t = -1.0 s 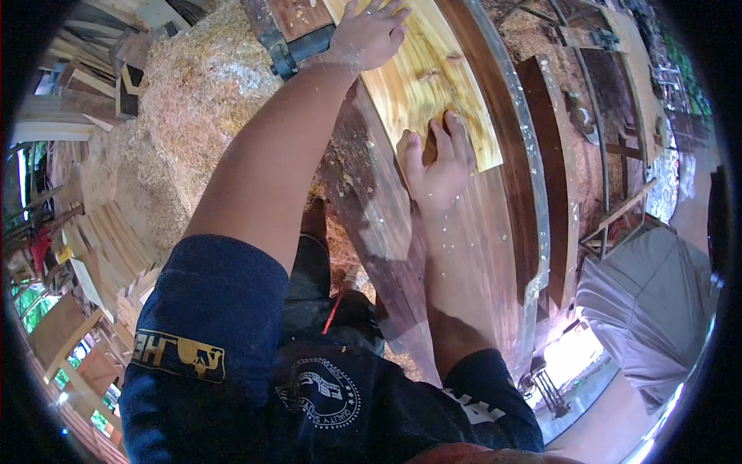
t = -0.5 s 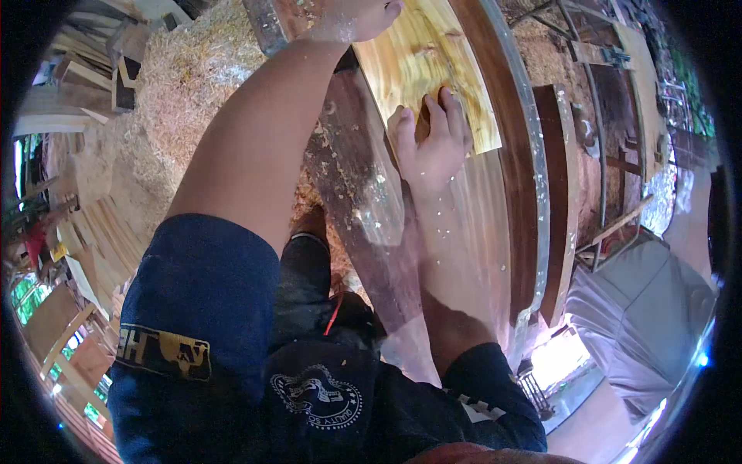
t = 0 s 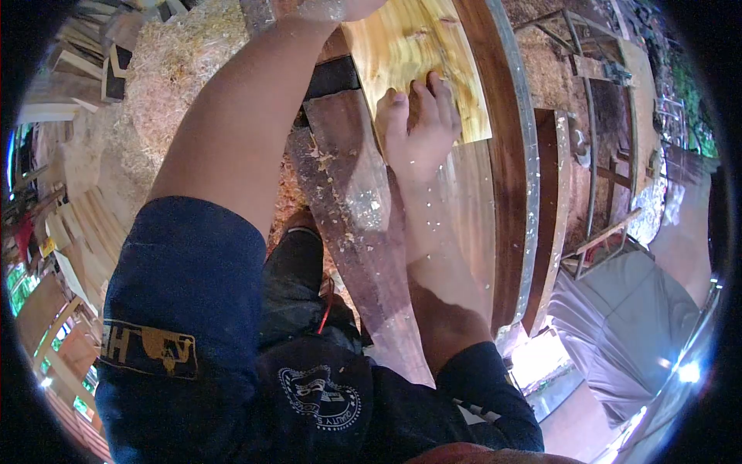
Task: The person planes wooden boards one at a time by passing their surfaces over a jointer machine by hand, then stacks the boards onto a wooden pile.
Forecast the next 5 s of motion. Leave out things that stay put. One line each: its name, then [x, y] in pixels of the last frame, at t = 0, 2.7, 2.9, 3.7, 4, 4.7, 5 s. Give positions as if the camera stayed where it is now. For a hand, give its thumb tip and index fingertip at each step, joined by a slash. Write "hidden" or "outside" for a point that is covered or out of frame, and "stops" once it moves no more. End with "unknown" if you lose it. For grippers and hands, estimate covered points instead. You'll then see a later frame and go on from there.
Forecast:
yellowish wooden board with knots and dark streak: [415, 52] outside outside outside outside [143, 339] [195, 443]
left hand: outside outside outside outside outside [160, 382]/[156, 356] [176, 433]/[180, 415]
right hand: [399, 100]/[419, 84] [544, 151]/[531, 172] [544, 152]/[531, 170] [543, 152]/[532, 169] [546, 153]/[534, 169] [302, 383]/[290, 329] [282, 456]/[274, 446]

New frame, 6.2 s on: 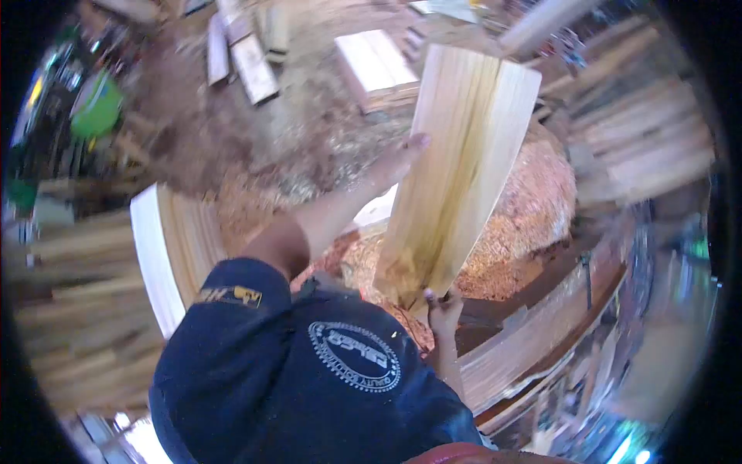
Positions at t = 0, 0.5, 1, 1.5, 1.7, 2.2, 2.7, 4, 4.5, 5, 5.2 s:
yellowish wooden board with knots and dark streak: [456, 174] [333, 228] [220, 260] [164, 286] [166, 276] [168, 279] [155, 267] [137, 251] stops
left hand: [418, 135]/[424, 140] [306, 257]/[309, 252] [250, 356]/[246, 346] [159, 403]/[148, 384] [154, 393]/[129, 379] [189, 406]/[157, 387] [176, 392]/[156, 380] [229, 250]/[225, 243] [242, 114]/[237, 119] [316, 30]/[310, 34] [321, 65]/[315, 68]
right hand: [429, 287]/[434, 283] [351, 288]/[361, 298] [257, 300]/[279, 301] [183, 383]/[201, 376] [194, 380]/[207, 343] [224, 392]/[219, 360] [206, 379]/[215, 358] [426, 284]/[427, 284] [358, 153]/[363, 159] [398, 96]/[399, 105] [416, 106]/[415, 113]

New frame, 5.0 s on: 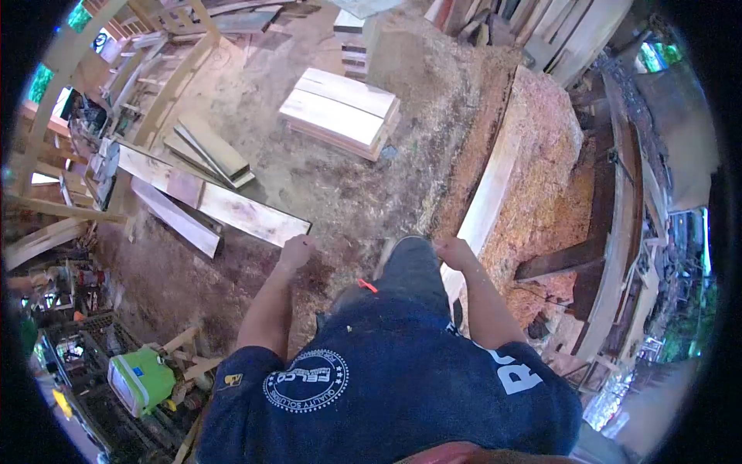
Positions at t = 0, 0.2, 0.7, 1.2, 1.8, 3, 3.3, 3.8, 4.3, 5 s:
pale smooth wooden board: [345, 92] [345, 92] [345, 92] [345, 92] [350, 91] [382, 53] [375, 155] [428, 269] [511, 277] [562, 296]
left hand: [316, 244]/[311, 245] [337, 239]/[333, 240] [363, 147]/[354, 150] [367, 134]/[348, 139] [368, 128]/[354, 129] [352, 94]/[357, 112] [379, 146]/[382, 157] [421, 244]/[425, 245] [510, 189]/[512, 199] [559, 246]/[552, 249]
right hand: [434, 250]/[437, 249] [447, 228]/[449, 231] [421, 134]/[423, 140] [391, 103]/[392, 108] [383, 102]/[385, 107] [392, 69]/[399, 70] [387, 151]/[394, 153] [406, 348]/[403, 340] [491, 356]/[483, 354] [532, 375]/[523, 368]

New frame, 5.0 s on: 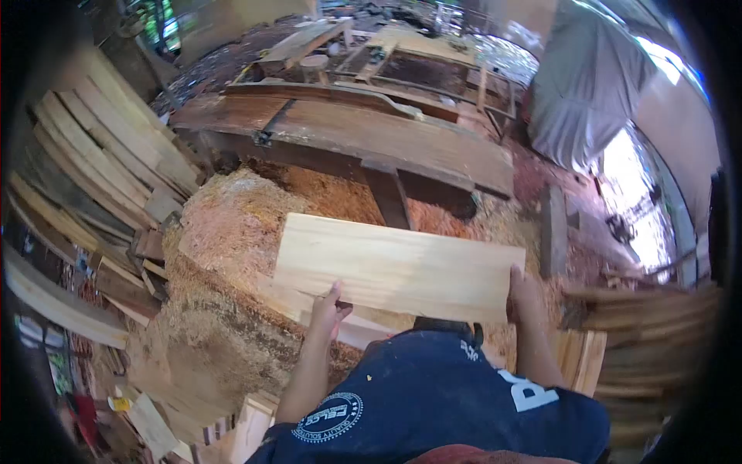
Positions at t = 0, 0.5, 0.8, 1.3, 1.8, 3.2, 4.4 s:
pale smooth wooden board: [400, 270] [444, 187] [445, 180] [407, 129] [368, 115] [333, 106] [309, 104]
left hand: [337, 285]/[345, 288] [409, 189]/[412, 196] [420, 179]/[412, 193] [383, 134]/[374, 145] [344, 124]/[335, 134] [326, 110]/[317, 111] [293, 107]/[289, 107]
right hand: [515, 266]/[507, 277] [517, 216]/[511, 227] [512, 207]/[518, 220] [467, 155]/[478, 161] [427, 134]/[439, 136] [364, 120]/[364, 114] [325, 114]/[329, 107]

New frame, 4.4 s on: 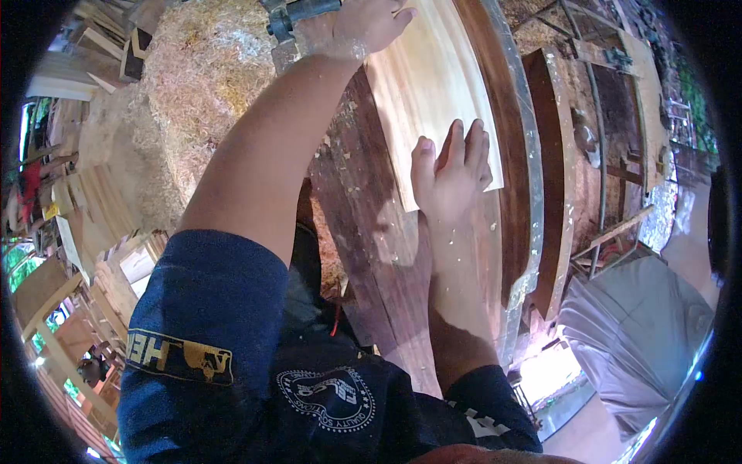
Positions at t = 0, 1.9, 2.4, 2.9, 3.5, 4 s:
pale smooth wooden board: [427, 75] hidden outside outside outside outside

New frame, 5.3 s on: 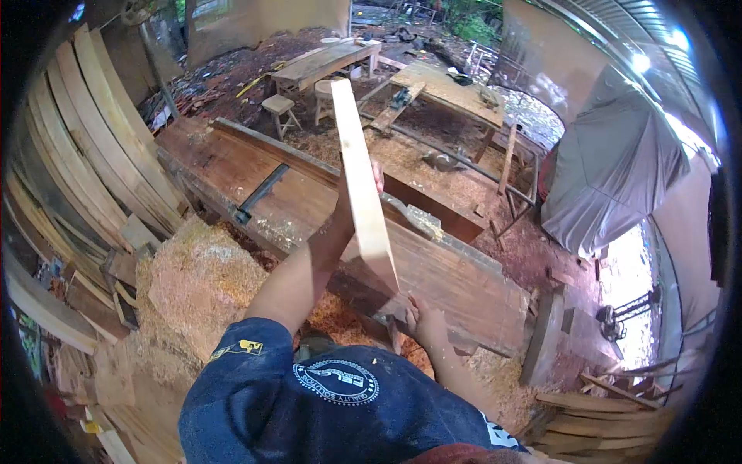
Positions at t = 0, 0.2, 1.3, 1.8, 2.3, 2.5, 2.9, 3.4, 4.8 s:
pale smooth wooden board: [365, 203] [387, 214] [498, 284] [410, 335] [386, 258] [372, 237] [357, 227] [347, 221] [332, 209]
left hand: [353, 162]/[370, 173] [349, 154]/[379, 157] [410, 268]/[417, 255] [382, 333]/[401, 324] [367, 262]/[369, 237] [356, 236]/[354, 216] [338, 219]/[335, 204] [348, 217]/[340, 209] [331, 214]/[325, 201]
right hand: [409, 312]/[411, 292] [406, 315]/[409, 295] [586, 322]/[570, 299] [482, 388]/[479, 396] [454, 303]/[463, 310] [438, 284]/[446, 292] [418, 267]/[428, 272] [397, 249]/[398, 233] [382, 240]/[379, 231]

